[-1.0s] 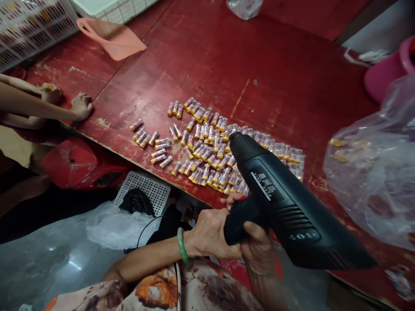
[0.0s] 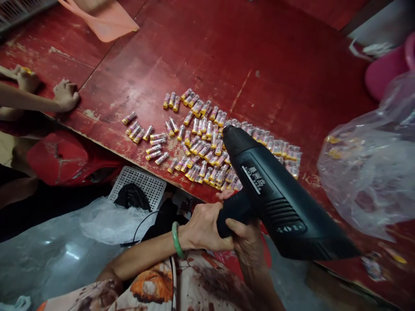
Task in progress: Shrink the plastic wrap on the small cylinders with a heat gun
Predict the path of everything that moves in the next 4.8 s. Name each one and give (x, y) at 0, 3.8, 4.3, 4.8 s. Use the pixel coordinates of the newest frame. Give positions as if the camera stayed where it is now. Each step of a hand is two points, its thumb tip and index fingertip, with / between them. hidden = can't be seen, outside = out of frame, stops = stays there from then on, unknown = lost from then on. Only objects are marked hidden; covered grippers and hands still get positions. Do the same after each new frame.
black heat gun: (272, 194) (258, 181) (262, 187) (273, 190)
left hand: (233, 235)/(226, 219) (231, 231)/(233, 197) (231, 230)/(223, 211) (235, 226)/(231, 213)

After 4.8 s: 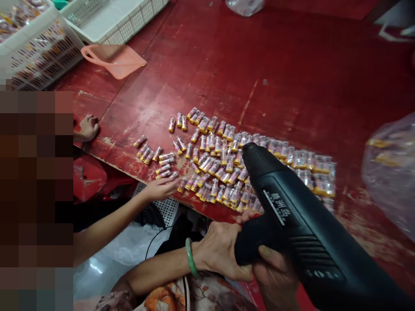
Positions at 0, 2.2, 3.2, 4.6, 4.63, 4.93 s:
black heat gun: (298, 223) (268, 209) (243, 185) (215, 117) (216, 116) (218, 122)
left hand: (254, 266)/(249, 246) (231, 245)/(232, 237) (189, 165)/(186, 159) (187, 122)/(186, 114) (187, 123)/(186, 114) (182, 124)/(182, 114)
right hand: (255, 242)/(262, 218) (232, 236)/(235, 212) (220, 206)/(219, 208) (201, 137)/(204, 133) (202, 137)/(205, 133) (201, 142)/(206, 140)

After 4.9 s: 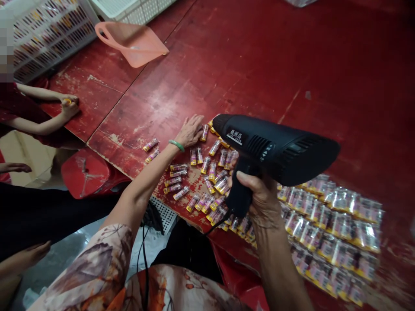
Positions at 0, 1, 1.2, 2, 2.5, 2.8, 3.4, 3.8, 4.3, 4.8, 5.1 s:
black heat gun: (265, 151) (252, 149) (231, 131) (242, 129) (260, 150) (225, 142) outside (327, 133) (356, 141) (361, 175) (364, 195)
left hand: (201, 131)/(203, 119) (187, 134)/(185, 131) (179, 148)/(177, 144) (179, 139)/(177, 137) (189, 135)/(190, 132) (186, 140)/(188, 131) (123, 199)/(124, 193) (114, 210)/(115, 205) (125, 223)/(125, 222) (136, 228)/(134, 225) (139, 231)/(137, 226)
right hand: (235, 173)/(239, 168) (222, 174)/(227, 166) (210, 155)/(215, 150) (217, 152)/(218, 150) (228, 173)/(234, 161) (207, 164)/(211, 159) (328, 183)/(313, 169) (278, 165)/(285, 162) (304, 174)/(306, 170) unknown

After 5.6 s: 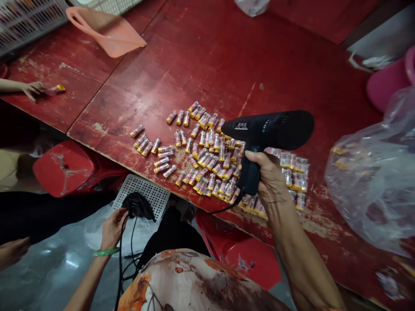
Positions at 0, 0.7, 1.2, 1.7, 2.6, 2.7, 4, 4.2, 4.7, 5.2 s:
black heat gun: (263, 133) (271, 131) (298, 141) (285, 158) (250, 173) (239, 166) (264, 153) (282, 176) (283, 185) (256, 168)
left hand: (129, 213)/(127, 211) (140, 194)/(137, 189) (216, 135)/(213, 135) (193, 135)/(192, 134) (188, 162)/(184, 153) (186, 162)/(182, 153) (186, 148)/(182, 146) (192, 157)/(190, 155) (214, 163)/(208, 155) (198, 159)/(191, 151)
right hand: (244, 153)/(246, 152) (254, 155)/(253, 153) (273, 159)/(271, 156) (261, 176)/(263, 169) (234, 195)/(235, 193) (227, 189)/(226, 185) (247, 178)/(246, 172) (260, 192)/(261, 181) (263, 203)/(267, 187) (241, 191)/(240, 183)

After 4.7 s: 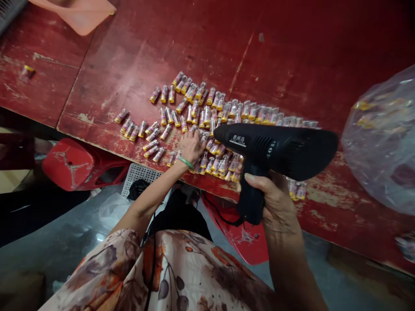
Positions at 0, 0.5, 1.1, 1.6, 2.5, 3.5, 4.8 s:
black heat gun: (267, 151) (235, 136) (230, 137) (225, 163) (192, 160) (233, 167) (241, 155)
left hand: (204, 140)/(198, 133) (186, 138)/(179, 131) (175, 143)/(171, 139) (181, 159)/(171, 146) (174, 169)/(162, 159) (187, 148)/(181, 137) (181, 139)/(173, 125)
right hand: (244, 173)/(252, 157) (219, 162)/(222, 155) (211, 160)/(216, 153) (208, 185)/(214, 181) (180, 183)/(188, 181) (213, 191)/(221, 180) (227, 180)/(223, 176)

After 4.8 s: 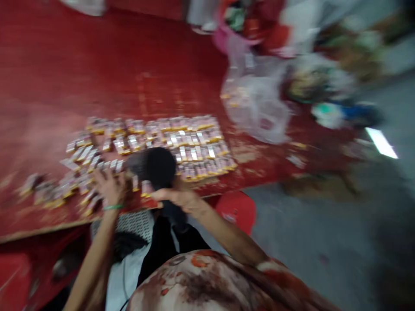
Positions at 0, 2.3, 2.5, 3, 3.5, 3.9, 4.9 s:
black heat gun: (156, 171) hidden hidden (168, 160) (152, 149) (142, 142) (130, 106)

